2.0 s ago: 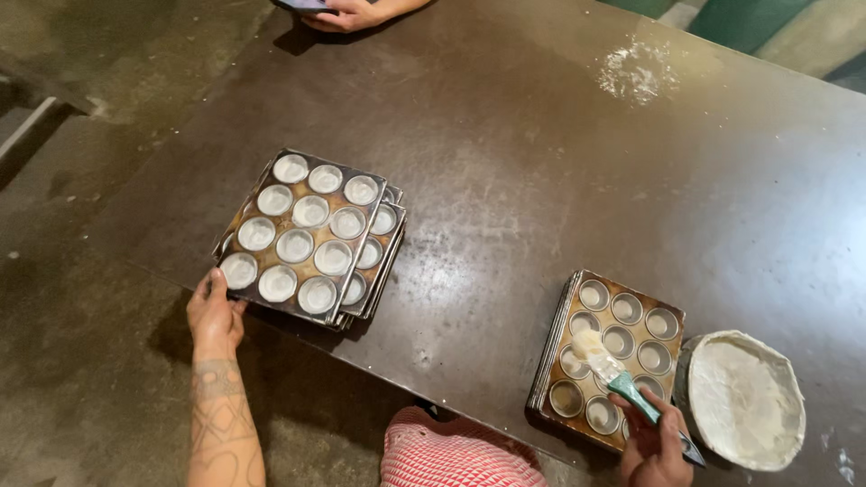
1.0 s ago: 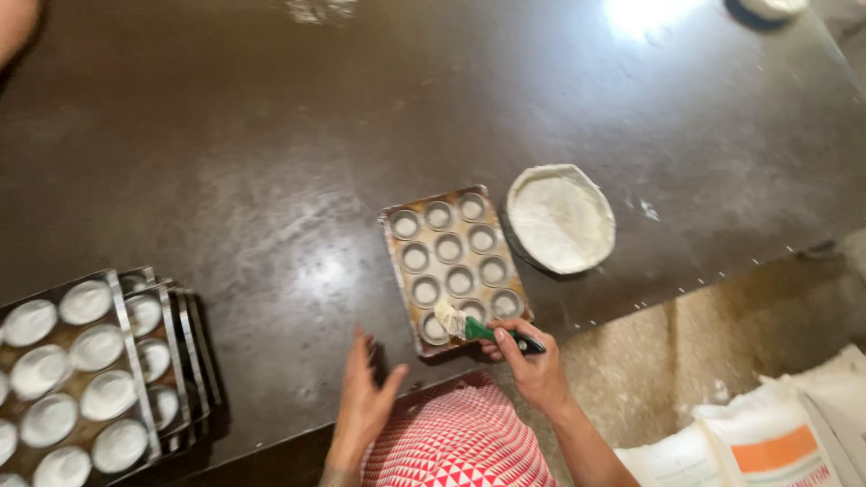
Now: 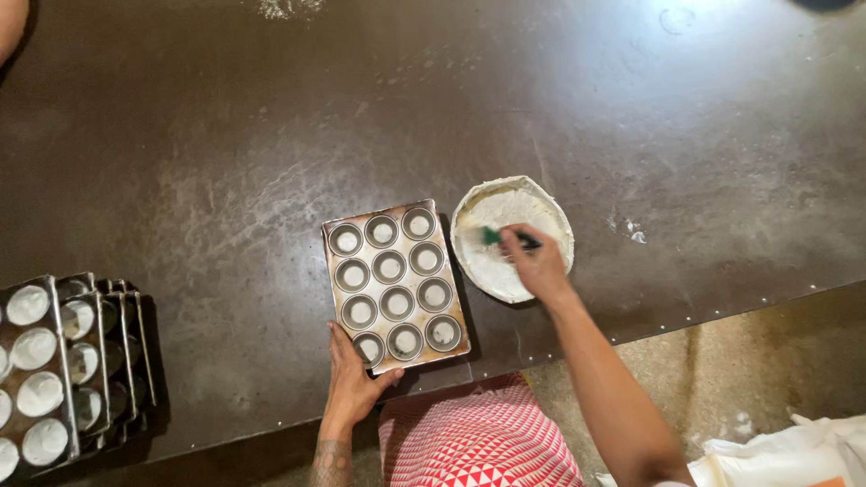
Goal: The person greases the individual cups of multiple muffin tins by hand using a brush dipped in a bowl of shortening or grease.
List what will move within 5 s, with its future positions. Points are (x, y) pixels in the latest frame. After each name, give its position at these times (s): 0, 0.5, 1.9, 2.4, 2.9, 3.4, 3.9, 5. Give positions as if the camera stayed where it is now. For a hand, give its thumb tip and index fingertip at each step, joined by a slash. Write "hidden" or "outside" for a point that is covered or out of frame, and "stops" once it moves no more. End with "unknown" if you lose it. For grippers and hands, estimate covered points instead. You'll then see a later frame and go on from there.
green-handled pastry brush: (494, 237) (473, 320) (513, 267) (502, 247) (430, 360) (389, 353) (493, 308) (545, 244)
right hand: (501, 235)/(499, 234) (500, 341)/(488, 322) (514, 262)/(513, 260) (505, 249)/(507, 245) (454, 384)/(442, 365) (376, 363)/(386, 355) (519, 304)/(506, 301) (538, 253)/(540, 243)

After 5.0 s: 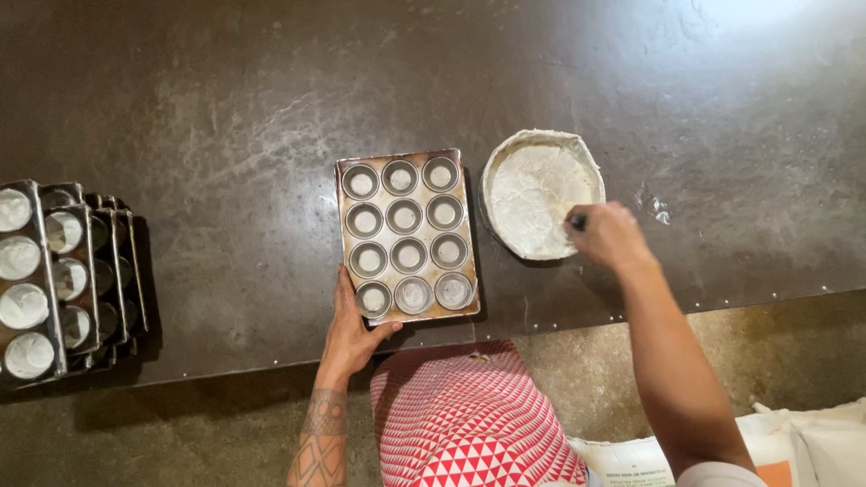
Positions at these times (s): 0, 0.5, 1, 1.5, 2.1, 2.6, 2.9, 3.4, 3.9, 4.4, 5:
green-handled pastry brush: (575, 222) (589, 210) (413, 328) (375, 287) (527, 293) (587, 219) (584, 224) (450, 274) (495, 260) (585, 207) (578, 188)
left hand: (402, 327)/(339, 267) (402, 325)/(338, 265) (391, 323)/(343, 269) (386, 329)/(339, 276) (369, 321)/(337, 281) (376, 320)/(346, 285) (379, 321)/(342, 283) (381, 324)/(336, 278) (379, 325)/(333, 278) (379, 319)/(338, 278) (384, 322)/(342, 282)
right hand: (566, 230)/(570, 220) (605, 199)/(593, 205) (434, 365)/(412, 339) (372, 268)/(376, 284) (545, 299)/(539, 289) (575, 205)/(580, 209) (612, 232)/(599, 229) (462, 298)/(453, 285) (531, 264)/(506, 260) (580, 211)/(587, 200) (605, 179)/(589, 183)

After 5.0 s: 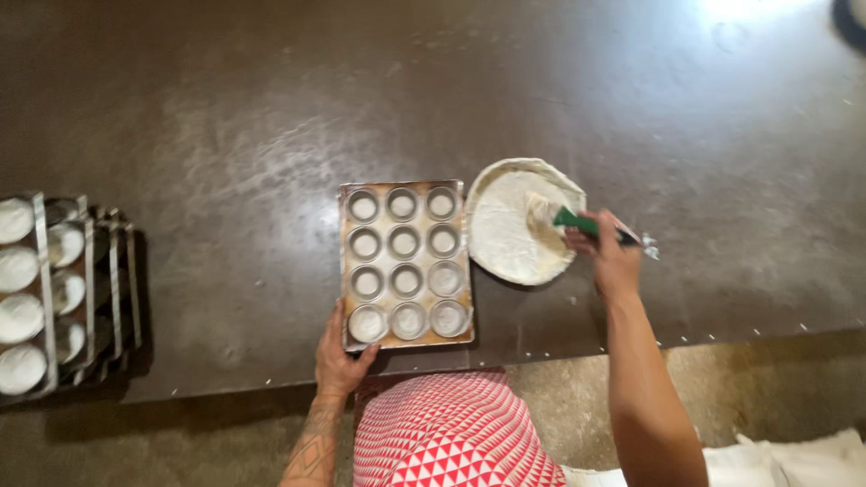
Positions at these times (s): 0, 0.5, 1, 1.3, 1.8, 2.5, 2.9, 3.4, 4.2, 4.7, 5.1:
green-handled pastry brush: (571, 221) (420, 305) (421, 271) (508, 285) (561, 205) (515, 206) (528, 224) (369, 307) (479, 277) (519, 234) (508, 211)
right hand: (597, 214)/(582, 216) (446, 330)/(424, 316) (434, 252)/(424, 265) (545, 288)/(525, 279) (558, 225)/(561, 210) (525, 205)/(516, 208) (564, 232)/(543, 222) (396, 335)/(370, 317) (508, 283)/(495, 269) (529, 231)/(525, 232) (513, 212)/(511, 209)

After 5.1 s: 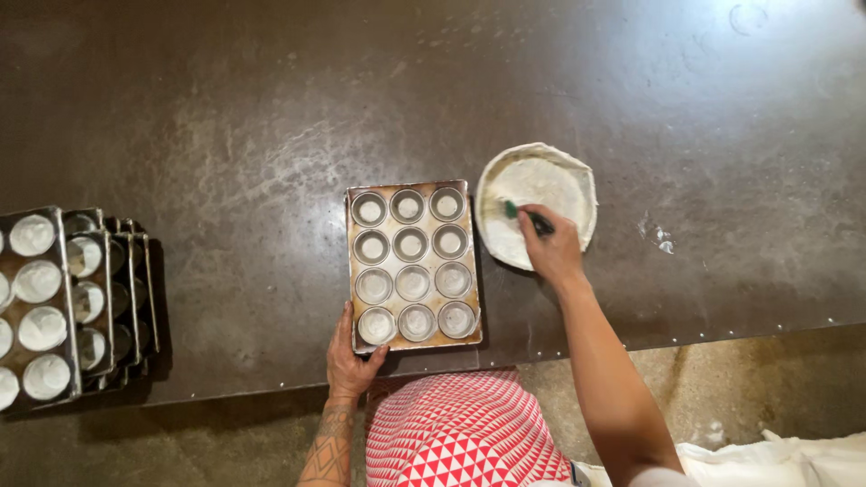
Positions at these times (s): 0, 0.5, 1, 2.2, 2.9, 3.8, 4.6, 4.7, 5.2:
green-handled pastry brush: (518, 212) (476, 276) (452, 225) (565, 224) (469, 254) (446, 243) (589, 233) (607, 230) (394, 272)
right hand: (523, 213)/(521, 210) (511, 310)/(478, 286) (450, 205)/(457, 219) (568, 229)/(573, 222) (491, 280)/(487, 261) (478, 238)/(450, 241) (609, 226)/(595, 231) (635, 229)/(621, 229) (420, 297)/(392, 273)

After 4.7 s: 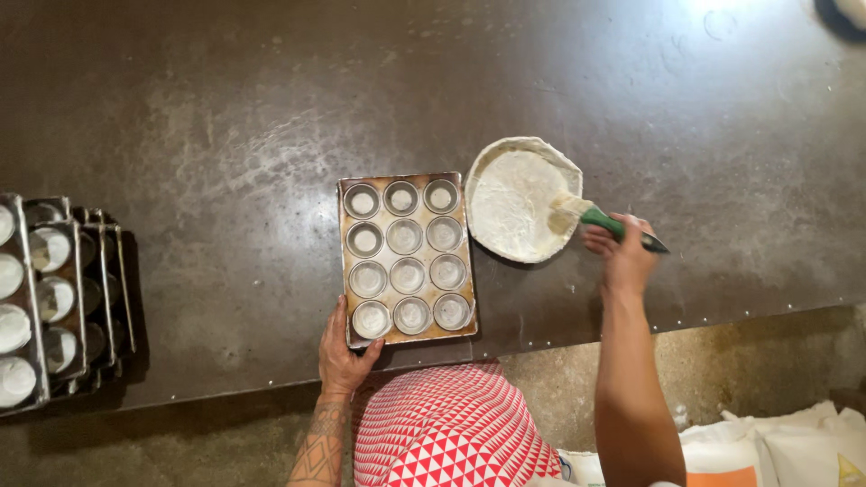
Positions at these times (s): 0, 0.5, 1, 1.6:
green-handled pastry brush: (598, 219) (399, 264) (365, 224) (569, 217)
right hand: (625, 218)/(611, 218) (427, 288)/(398, 265) (353, 211)/(371, 229) (586, 208)/(575, 218)

